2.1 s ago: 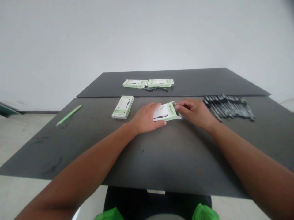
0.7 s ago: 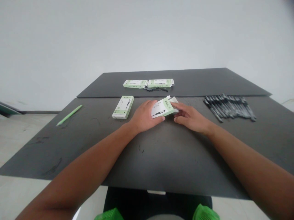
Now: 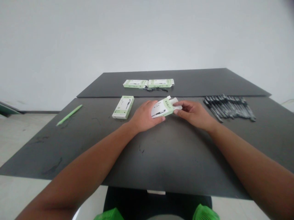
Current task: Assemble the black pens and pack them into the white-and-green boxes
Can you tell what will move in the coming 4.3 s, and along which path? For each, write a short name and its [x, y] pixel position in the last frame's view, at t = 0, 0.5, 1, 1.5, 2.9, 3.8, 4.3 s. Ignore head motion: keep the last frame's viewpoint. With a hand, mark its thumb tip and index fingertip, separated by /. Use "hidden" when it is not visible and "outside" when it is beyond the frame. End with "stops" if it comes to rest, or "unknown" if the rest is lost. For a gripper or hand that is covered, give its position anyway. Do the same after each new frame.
right hand: [173, 112]/[172, 107] [174, 117]/[172, 99] [175, 117]/[173, 106] [175, 112]/[169, 99] [174, 106]/[172, 101] [175, 105]/[171, 99] [171, 106]/[166, 103]

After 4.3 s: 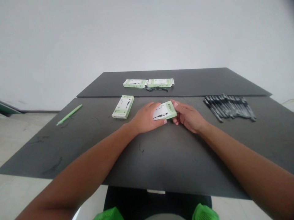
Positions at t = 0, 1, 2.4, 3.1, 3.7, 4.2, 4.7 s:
white-and-green pen box: [163, 111] [157, 106] [122, 102] [124, 99] stops
white-and-green pen box: [136, 83] [136, 83] [136, 83] [136, 83] [136, 81] [136, 84] [141, 87]
left hand: [165, 122]/[163, 106] [158, 115]/[154, 103] [130, 102]/[122, 99] [132, 98]/[122, 95] [141, 87]/[142, 79] [141, 91]/[141, 85] unknown
right hand: [171, 105]/[166, 103] [174, 102]/[174, 103] stops

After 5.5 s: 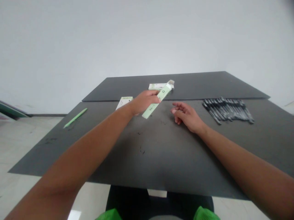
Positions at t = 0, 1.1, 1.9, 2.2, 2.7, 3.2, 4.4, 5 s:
white-and-green pen box: [157, 100] [165, 115] stops
black pen: hidden hidden [206, 114] [198, 114] [195, 102] [189, 100] [178, 112] [176, 115]
left hand: [160, 101]/[164, 98] [162, 125]/[158, 114] [161, 125]/[157, 116] [161, 125]/[157, 115] [161, 125]/[157, 114] stops
right hand: [172, 111]/[172, 105] [187, 102]/[187, 107] [202, 110]/[205, 112] [197, 111]/[199, 114] [192, 96]/[200, 87] [183, 101]/[194, 89] [175, 113]/[175, 113] [176, 116]/[174, 116]

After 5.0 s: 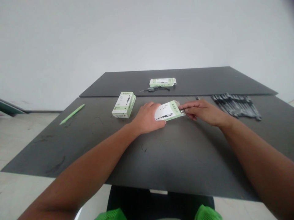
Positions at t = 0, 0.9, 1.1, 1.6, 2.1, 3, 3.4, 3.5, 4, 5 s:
black pen: [206, 106] [206, 106] [206, 106] [201, 104] [194, 103] [182, 102] [181, 105] [181, 106] hidden hidden
right hand: [182, 112]/[179, 112] [206, 97]/[205, 96] [203, 105]/[204, 102] [197, 102]/[197, 94] [192, 101]/[194, 83] [183, 101]/[185, 99] [181, 106]/[180, 106] [182, 107]/[179, 107] [180, 108]/[179, 109] unknown

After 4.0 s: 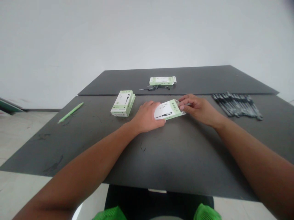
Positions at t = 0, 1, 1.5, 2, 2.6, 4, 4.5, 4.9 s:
black pen: hidden hidden hidden hidden [198, 95] [181, 104] hidden hidden

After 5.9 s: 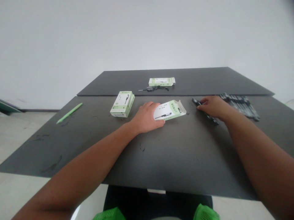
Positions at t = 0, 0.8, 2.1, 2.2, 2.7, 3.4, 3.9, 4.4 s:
black pen: [202, 109] [199, 94] [182, 100] [182, 100] [181, 103] hidden hidden hidden
black pen: [210, 114] [205, 108] hidden hidden hidden hidden [204, 107] [194, 110]
right hand: [196, 107]/[200, 107] [199, 88]/[205, 83] [187, 96]/[187, 99] [187, 97]/[187, 98] [183, 102]/[183, 103] [191, 97]/[189, 97] [198, 104]/[200, 100] [190, 108]/[188, 101]

